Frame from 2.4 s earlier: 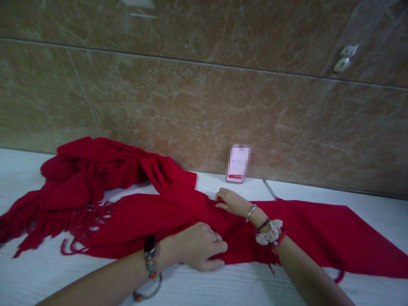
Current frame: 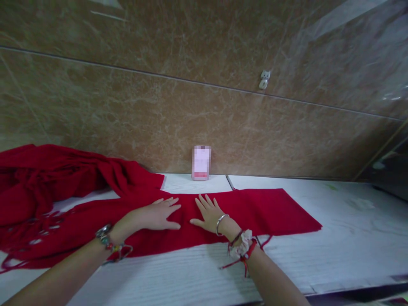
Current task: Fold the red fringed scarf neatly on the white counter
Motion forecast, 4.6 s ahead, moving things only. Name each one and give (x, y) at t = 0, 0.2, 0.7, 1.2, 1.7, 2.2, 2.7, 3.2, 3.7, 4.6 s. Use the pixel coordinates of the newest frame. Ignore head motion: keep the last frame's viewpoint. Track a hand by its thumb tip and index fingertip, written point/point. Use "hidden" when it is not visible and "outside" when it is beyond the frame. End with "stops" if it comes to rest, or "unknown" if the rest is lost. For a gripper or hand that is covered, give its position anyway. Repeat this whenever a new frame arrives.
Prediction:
left hand: (180, 229)/(183, 208) (189, 210)/(187, 197) (191, 214)/(188, 199) (190, 214)/(189, 200) (190, 214)/(189, 201) (189, 214)/(189, 201) (189, 215)/(189, 202) (190, 214)/(190, 201) (191, 213)/(191, 200) (130, 201)/(134, 197)
right hand: (188, 220)/(195, 200) (190, 222)/(199, 199) (200, 223)/(207, 199) (211, 218)/(212, 200) (232, 208)/(229, 197) (258, 202)/(254, 192) (274, 197)/(268, 194) (251, 203)/(247, 194) (232, 204)/(231, 193) (194, 207)/(194, 197)

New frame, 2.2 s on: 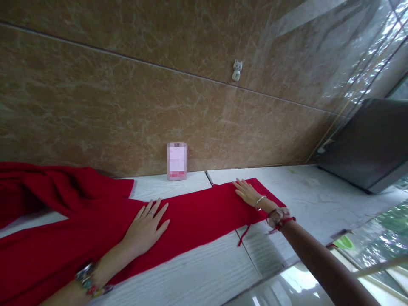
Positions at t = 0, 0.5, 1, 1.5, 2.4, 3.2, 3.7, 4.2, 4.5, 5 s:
red fringed scarf: (181, 223) (181, 222) (178, 223) (177, 224) (167, 227) (159, 231) (161, 228) (163, 228) stops
left hand: (166, 220)/(166, 205) (166, 221)/(166, 206) (168, 220)/(167, 205) (169, 219)/(168, 204) (84, 222)/(90, 214) (16, 253)/(22, 248) outside/(3, 231) outside/(9, 231) outside/(4, 227) (24, 236)/(22, 221)
right hand: (236, 194)/(231, 185) (249, 187)/(244, 185) (229, 196)/(226, 187) (212, 200)/(210, 189) (172, 212)/(172, 199) (121, 223)/(115, 211) (107, 240)/(106, 215) (106, 240)/(106, 217) (101, 247)/(101, 221) (99, 255)/(97, 230)

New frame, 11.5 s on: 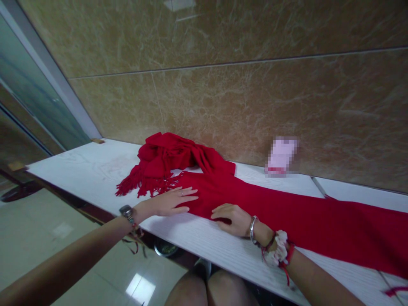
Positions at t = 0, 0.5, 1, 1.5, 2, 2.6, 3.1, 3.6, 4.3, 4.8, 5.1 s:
left hand: (185, 209)/(196, 199) (198, 201)/(203, 195) (198, 193)/(199, 183) (200, 196)/(202, 184) (201, 198)/(202, 185) (200, 192)/(200, 181) (190, 172)/(191, 171) (189, 184)/(196, 178) (187, 176)/(188, 174) (166, 159)/(166, 156) (191, 185)/(195, 175)
right hand: (216, 222)/(208, 221) (213, 223)/(205, 212) (213, 222)/(205, 213) (220, 204)/(218, 196) (214, 181)/(212, 174) (215, 175)/(215, 175) (221, 178)/(218, 171) (208, 212)/(209, 195) (243, 207)/(243, 193) stops

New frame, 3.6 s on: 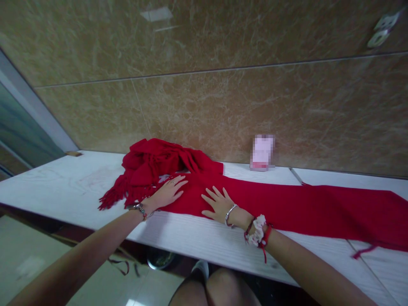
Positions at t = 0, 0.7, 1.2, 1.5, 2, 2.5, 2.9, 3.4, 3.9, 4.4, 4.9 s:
left hand: (180, 188)/(186, 181) (177, 180)/(178, 178) (153, 165)/(154, 162) (181, 188)/(185, 178) (186, 194)/(187, 187) (175, 181)/(175, 183) (176, 187)/(182, 187) (175, 182)/(177, 184) (171, 183)/(173, 172) (169, 185)/(178, 174) (164, 201)/(166, 199)
right hand: (200, 212)/(200, 196) (233, 203)/(233, 190) (232, 204)/(232, 191) (233, 203)/(232, 191) (234, 203)/(235, 190) (235, 203)/(235, 191) (235, 203)/(235, 191) (236, 203)/(235, 191) (206, 186)/(203, 178) (194, 182)/(191, 182) (194, 205)/(192, 210)

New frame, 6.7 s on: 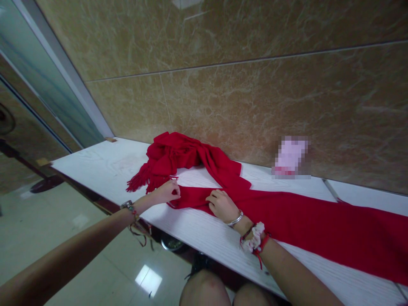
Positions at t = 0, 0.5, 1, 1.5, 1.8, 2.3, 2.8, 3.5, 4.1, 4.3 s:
red fringed scarf: (273, 216) (273, 216) (273, 217) (272, 217) (272, 217) (272, 216) (272, 216) (271, 217) (266, 212) (265, 211)
left hand: (178, 196)/(177, 198) (176, 188)/(178, 189) (181, 191)/(183, 190) (185, 191)/(183, 191) (188, 195)/(186, 194) (181, 184)/(178, 188) (176, 188)/(181, 183) (181, 193)/(186, 193) (186, 181)/(193, 169) (182, 183)/(192, 170)
right hand: (209, 203)/(205, 203) (208, 203)/(205, 203) (208, 203)/(205, 203) (208, 203)/(205, 203) (208, 203)/(205, 203) (208, 203)/(205, 203) (208, 203)/(205, 203) (211, 193)/(205, 191) (212, 170)/(208, 170) (213, 175)/(209, 175)

